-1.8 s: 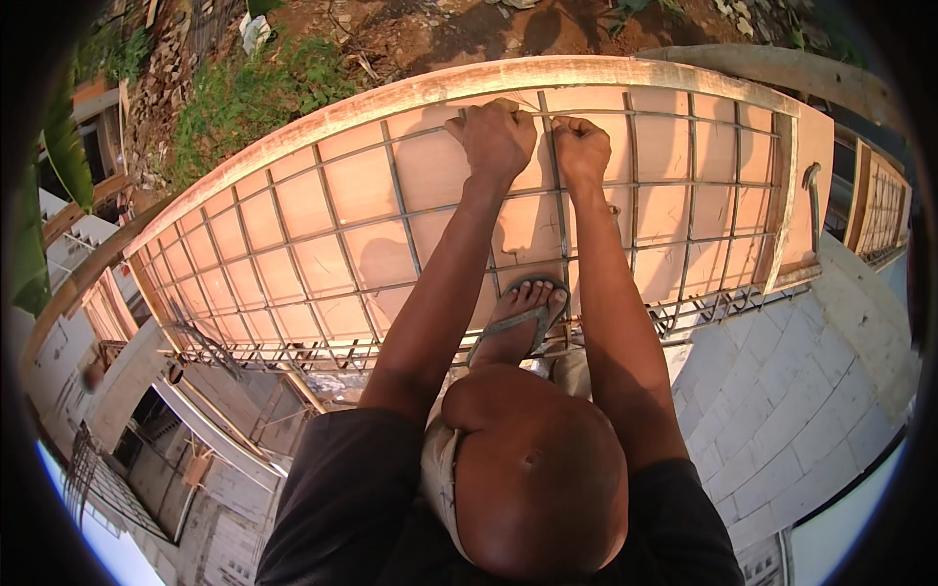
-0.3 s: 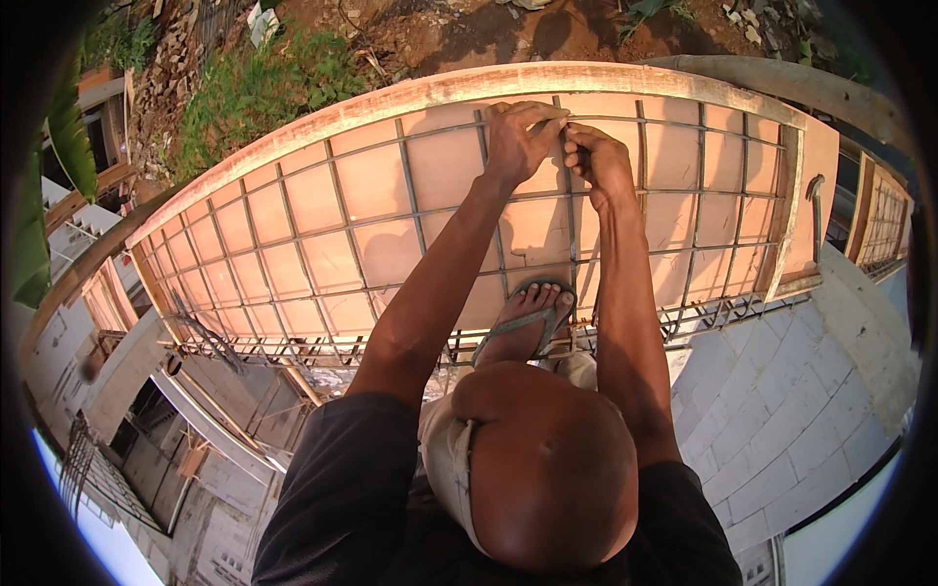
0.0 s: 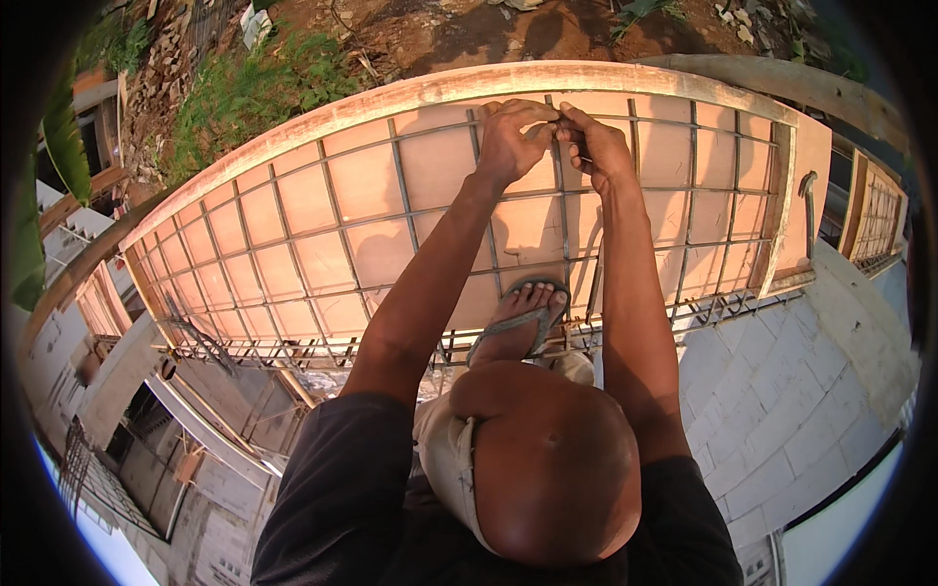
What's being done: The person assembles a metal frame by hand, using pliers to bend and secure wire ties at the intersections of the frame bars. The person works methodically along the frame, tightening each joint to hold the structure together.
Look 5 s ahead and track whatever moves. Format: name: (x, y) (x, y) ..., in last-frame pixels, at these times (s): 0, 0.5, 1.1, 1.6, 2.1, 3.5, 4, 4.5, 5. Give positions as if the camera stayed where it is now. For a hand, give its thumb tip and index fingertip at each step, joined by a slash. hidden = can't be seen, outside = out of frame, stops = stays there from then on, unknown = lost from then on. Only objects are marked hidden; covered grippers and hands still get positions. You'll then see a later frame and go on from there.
long metal pliers: (596, 274) (596, 274) (596, 274) (596, 274) (600, 225) (571, 177) (549, 171) (573, 149) (561, 168)
short piece of tie wire: (557, 125) (551, 118) (539, 112) (539, 114) (546, 116) (549, 119) stops
left hand: (555, 130)/(556, 115) (546, 117)/(542, 111) (528, 112)/(544, 100) (524, 123)/(539, 101) (532, 119)/(546, 98) (532, 123)/(548, 101) (543, 127)/(553, 103) stops
right hand: (563, 110)/(556, 123) (561, 118)/(567, 124) (543, 116)/(550, 129) (579, 205)/(610, 206) (601, 242)/(609, 232) (578, 177)/(579, 187) (560, 179)/(573, 196) (612, 189)/(623, 157) (596, 178)/(595, 208)

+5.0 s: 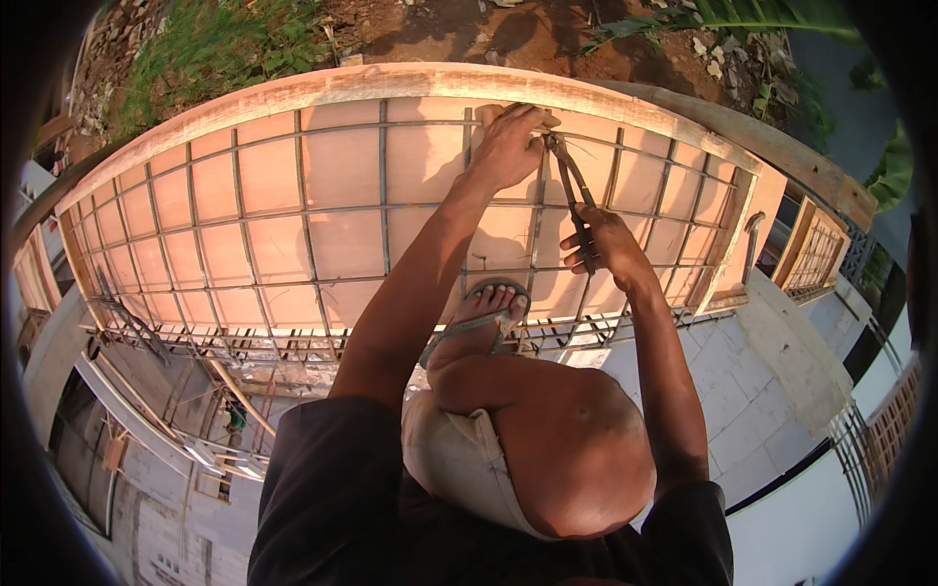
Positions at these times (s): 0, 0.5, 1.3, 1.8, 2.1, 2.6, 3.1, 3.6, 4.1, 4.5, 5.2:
long metal pliers: (575, 195) (567, 188) (613, 104) (636, 177) (615, 252) (594, 279) (582, 275) (584, 271) (595, 271) (603, 271) (600, 293)
left hand: (533, 140)/(551, 124) (527, 139)/(551, 118) (542, 148)/(555, 133) (574, 236)/(594, 221) (368, 282)/(368, 271) (400, 334)/(378, 307) (463, 324)/(465, 301) (460, 424)/(444, 403) (341, 453)/(336, 447) (204, 369)/(189, 367) (175, 346)/(168, 342)
right hand: (582, 199)/(573, 226) (569, 196)/(564, 232) (625, 140)/(606, 127) (623, 194)/(616, 171) (599, 276)/(605, 263) (573, 302)/(585, 292) (556, 301)/(570, 283) (559, 290)/(569, 270) (580, 286)/(587, 272) (589, 288)/(596, 281) (608, 280)/(612, 279)

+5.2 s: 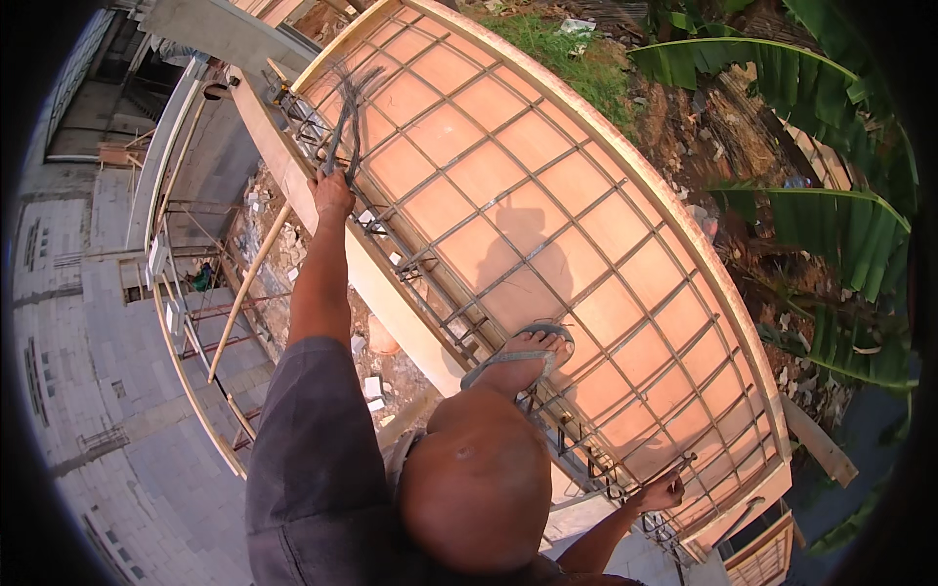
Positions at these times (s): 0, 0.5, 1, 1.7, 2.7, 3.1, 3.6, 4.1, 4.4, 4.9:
looped bundle of tie wire: (346, 129) (428, 179) (598, 300) (615, 322) (607, 304) (726, 464) (727, 548) (697, 528) stops
long thin strands of tie wire: hidden hidden hidden (617, 357) (652, 519) outside outside outside outside outside
left hand: (343, 189)/(340, 178) (433, 225)/(433, 202) (585, 345)/(587, 318) (601, 372)/(603, 344) (536, 251)/(533, 255) (647, 396)/(636, 368) (692, 545)/(694, 544) (636, 582)/(630, 564) outside/(605, 583) (673, 585)/outside
right hand: (680, 470)/(673, 474) (590, 333)/(597, 310) (584, 369)/(586, 349) (610, 387)/(612, 383) (649, 584)/(631, 585) outside outside outside outside/(583, 584) (532, 585)/(536, 578)

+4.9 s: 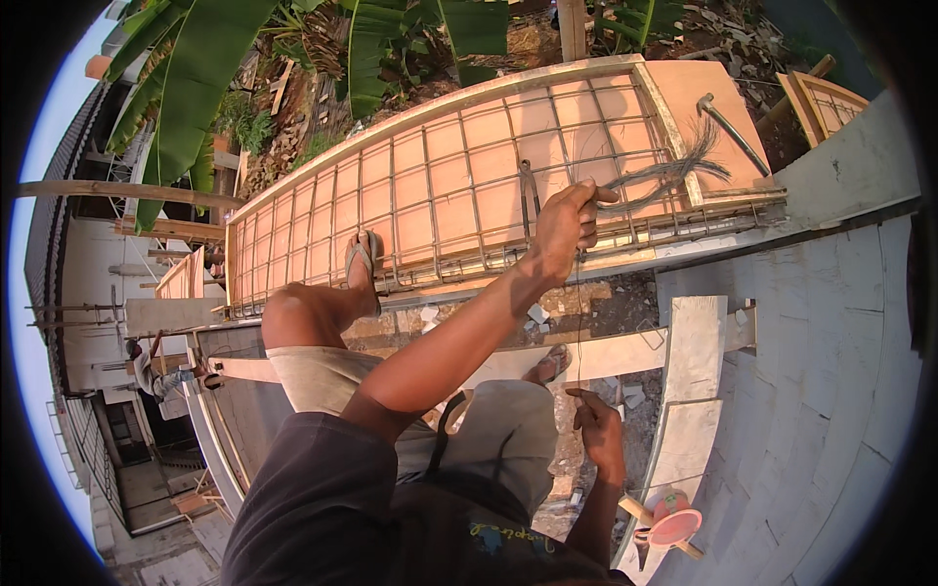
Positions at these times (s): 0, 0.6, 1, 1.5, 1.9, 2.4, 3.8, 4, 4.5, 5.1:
long thin strands of tie wire: (579, 322) (647, 296) (645, 208) (560, 146) (540, 141) (540, 125) (578, 145) (576, 149) (568, 146) (568, 146)
left hand: (585, 184)/(607, 207) (673, 191)/(677, 242) (690, 85)/(667, 162) (574, 93)/(599, 97) (535, 101)/(557, 105) (530, 107)/(550, 106) (561, 132)/(560, 135) (556, 142)/(554, 150) (554, 139)/(549, 142) (556, 138)/(555, 137)
right hand: (579, 405)/(571, 393) (641, 339)/(628, 324) (631, 244)/(624, 222) (545, 165)/(553, 166) (536, 152)/(535, 163) (538, 136)/(537, 147) (601, 157)/(599, 155) (598, 161)/(594, 159) (577, 150)/(573, 151) (578, 152)/(573, 152)

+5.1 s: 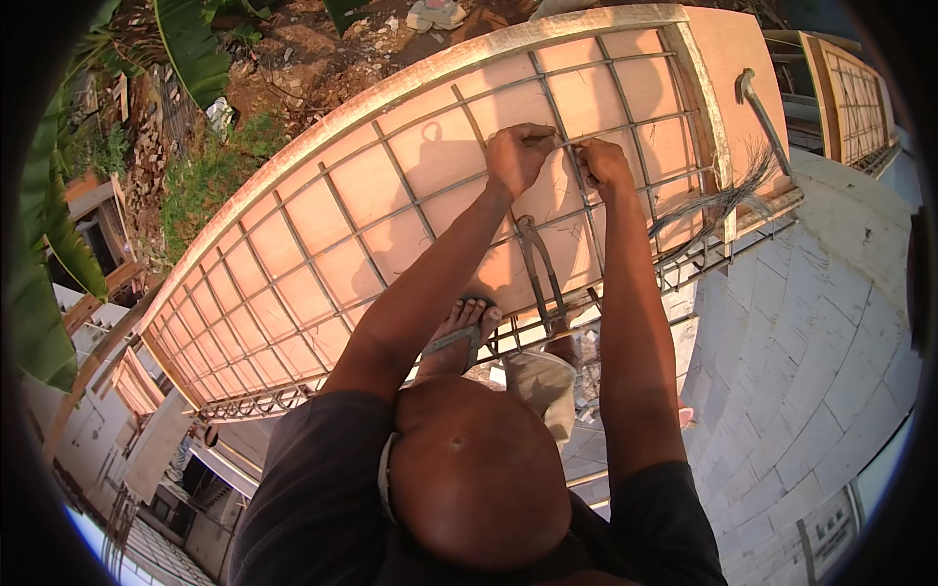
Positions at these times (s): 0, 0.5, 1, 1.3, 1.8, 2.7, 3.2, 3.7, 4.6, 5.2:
long metal pliers: (539, 270) (539, 270) (539, 270) (539, 270) (539, 270) (546, 264) (614, 198) (612, 191) (615, 186) (634, 198)
long thin strands of tie wire: (566, 144) (569, 146) (569, 154) (571, 148) (578, 139) (567, 143) (573, 141) (579, 145) (577, 143) (598, 147)
left hand: (550, 139)/(546, 132) (561, 144)/(557, 140) (565, 152)/(567, 143) (566, 152)/(569, 143) (581, 136)/(575, 139) (560, 152)/(559, 128) (556, 126)/(560, 128) (562, 138)/(562, 135) (573, 151)/(569, 142) (597, 168)/(591, 169)
right hand: (578, 148)/(569, 147) (586, 154)/(579, 161) (576, 163)/(564, 160) (574, 145)/(578, 153) (575, 148)/(582, 155) (541, 292)/(567, 265) (605, 205)/(613, 196) (592, 183)/(612, 202) (612, 184)/(616, 207) (632, 214)/(634, 197)

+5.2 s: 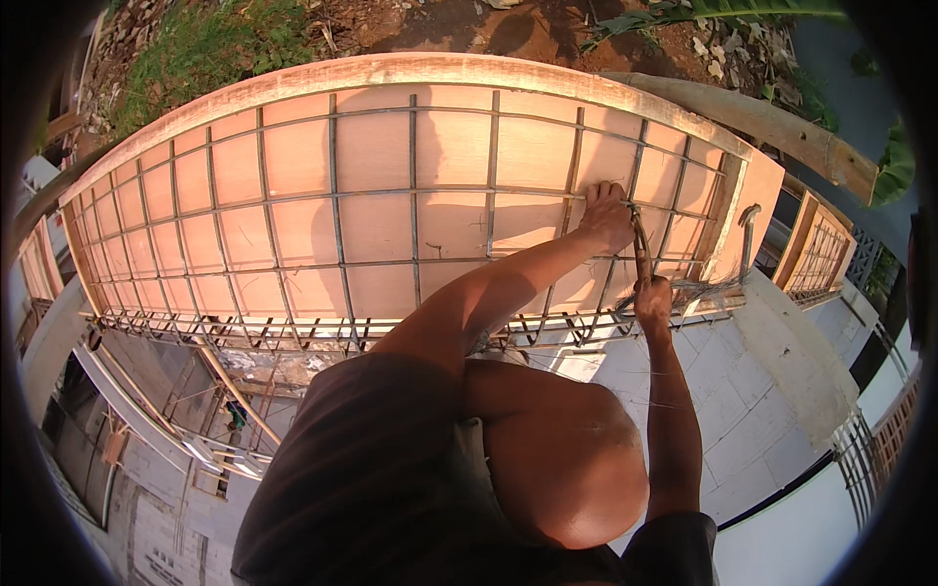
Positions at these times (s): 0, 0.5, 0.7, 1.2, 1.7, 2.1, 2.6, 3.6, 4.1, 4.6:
long metal pliers: (642, 259) (615, 285) (612, 266) (595, 269) stops
long thin strands of tie wire: (633, 208) (604, 288) (563, 317) (580, 319) (514, 411) (476, 435) (462, 301) (425, 192) stops
left hand: (628, 226)/(618, 221) (613, 278)/(602, 285) (567, 313)/(555, 326) (599, 302)/(597, 303) (519, 409)/(511, 401) (479, 444)/(470, 421) (354, 242)/(350, 230) (416, 165)/(417, 178) (414, 184)/(412, 182) (424, 184)/(425, 180)
right hand: (634, 270)/(639, 257) (608, 291)/(595, 284) (597, 280)/(609, 273) (586, 336)/(581, 313) (524, 423)/(518, 404) (493, 441)/(482, 425) (485, 339)/(477, 318) (450, 215)/(442, 199) (440, 200)/(430, 203) (416, 206)/(413, 196)

